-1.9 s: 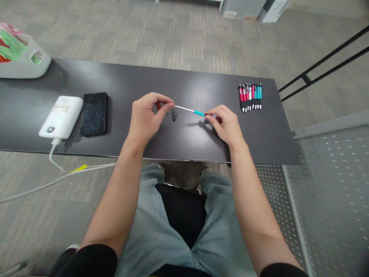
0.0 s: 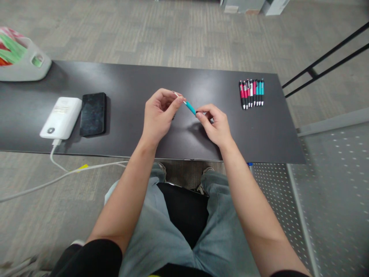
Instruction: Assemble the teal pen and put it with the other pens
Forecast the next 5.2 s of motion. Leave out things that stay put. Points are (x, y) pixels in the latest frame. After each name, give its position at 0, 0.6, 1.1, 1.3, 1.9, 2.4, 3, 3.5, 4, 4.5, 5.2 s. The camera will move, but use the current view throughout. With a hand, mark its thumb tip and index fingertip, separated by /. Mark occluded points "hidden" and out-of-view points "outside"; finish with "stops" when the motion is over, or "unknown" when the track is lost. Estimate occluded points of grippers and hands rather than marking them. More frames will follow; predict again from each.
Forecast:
white ink refill: (180, 98) (189, 104) (196, 100) (195, 100) (195, 101) (195, 101) (187, 108) (187, 109) (188, 110) (190, 107) (190, 108)
left hand: (191, 94)/(175, 102) (201, 101)/(185, 107) (180, 115)/(173, 112) (183, 114)/(173, 114) (183, 115)/(174, 115) (181, 111)/(177, 113) (182, 93)/(176, 95) (180, 93)/(173, 94) (189, 103)/(180, 100) (178, 108)/(169, 103) (177, 120)/(166, 113)
right hand: (192, 114)/(192, 115) (186, 119)/(189, 116) (188, 115)/(193, 113) (190, 114)/(194, 113) (189, 114)/(194, 114) (188, 117)/(195, 115) (188, 120)/(192, 120) stops

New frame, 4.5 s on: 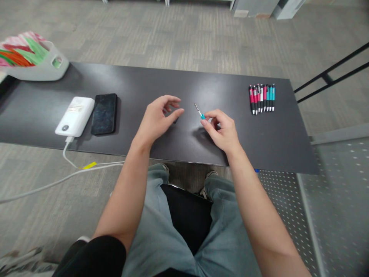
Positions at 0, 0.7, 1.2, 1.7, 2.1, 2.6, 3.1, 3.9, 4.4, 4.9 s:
teal pen barrel: (204, 118) (204, 118) (204, 118) (202, 119) (202, 119) (204, 121) (208, 120) (203, 120) (208, 124) (208, 122)
black pen grip section: hidden (181, 118) (181, 103) (181, 107) (185, 112) (193, 116) (197, 116) (195, 118) (196, 119) (195, 116)
small metal spring: (196, 106) (196, 107) (191, 107) (189, 111) hidden hidden hidden hidden hidden hidden
left hand: (187, 112)/(177, 106) (184, 123)/(174, 115) (182, 105)/(172, 107) (181, 103)/(173, 105) (186, 110)/(177, 110) (201, 118)/(182, 114) (203, 116)/(184, 113) (202, 120)/(184, 115) (203, 124)/(186, 115) (183, 118)/(172, 116)

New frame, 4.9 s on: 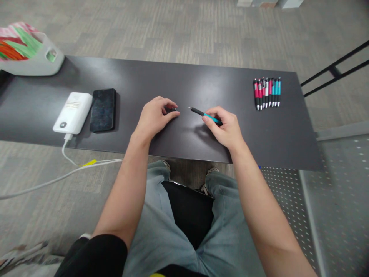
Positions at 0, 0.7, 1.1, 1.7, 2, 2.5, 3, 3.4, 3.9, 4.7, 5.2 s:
teal pen barrel: (211, 118) (211, 118) (210, 118) (204, 117) (204, 117) (208, 118) (204, 116) stops
left hand: (184, 114)/(173, 112) (196, 106)/(179, 105) (198, 111)/(183, 108) (197, 111)/(183, 111) (198, 112)/(184, 112) (200, 113)/(186, 110) (201, 111)/(187, 110) (203, 109)/(186, 113) stops
right hand: (196, 120)/(202, 119) (197, 119)/(200, 117) (196, 121)/(200, 118) (198, 117)/(201, 120) (198, 118)/(199, 122) (198, 119)/(199, 118) (198, 117)/(199, 121) (199, 115)/(199, 122) (202, 115)/(201, 123) (196, 119)/(198, 118) (197, 117)/(199, 121)

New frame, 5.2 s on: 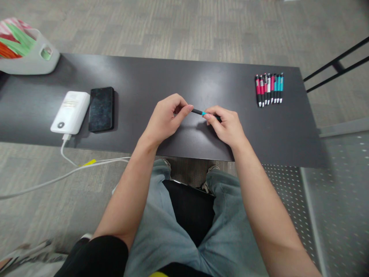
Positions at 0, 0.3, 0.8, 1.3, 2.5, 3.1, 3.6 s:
teal pen barrel: (205, 114) (205, 113) (220, 105) (224, 112) (252, 90) (254, 88) (254, 88)
black pen grip section: (197, 112) (197, 111) (208, 113) (215, 125) (253, 100) (255, 97) (255, 97)
silver pen tip cone: hidden hidden hidden (210, 133) (253, 107) (255, 104) (255, 104)
left hand: (203, 107)/(184, 114) (196, 106)/(184, 114) (204, 121)/(198, 125) (191, 110)/(185, 118) (195, 116)/(193, 119) (195, 112)/(194, 118) (193, 111)/(193, 93)
right hand: (197, 115)/(200, 119) (197, 116)/(203, 119) (225, 98)/(235, 86) (227, 95)/(230, 91) (250, 81)/(251, 78) (233, 117)/(229, 110) (230, 130)/(236, 112)

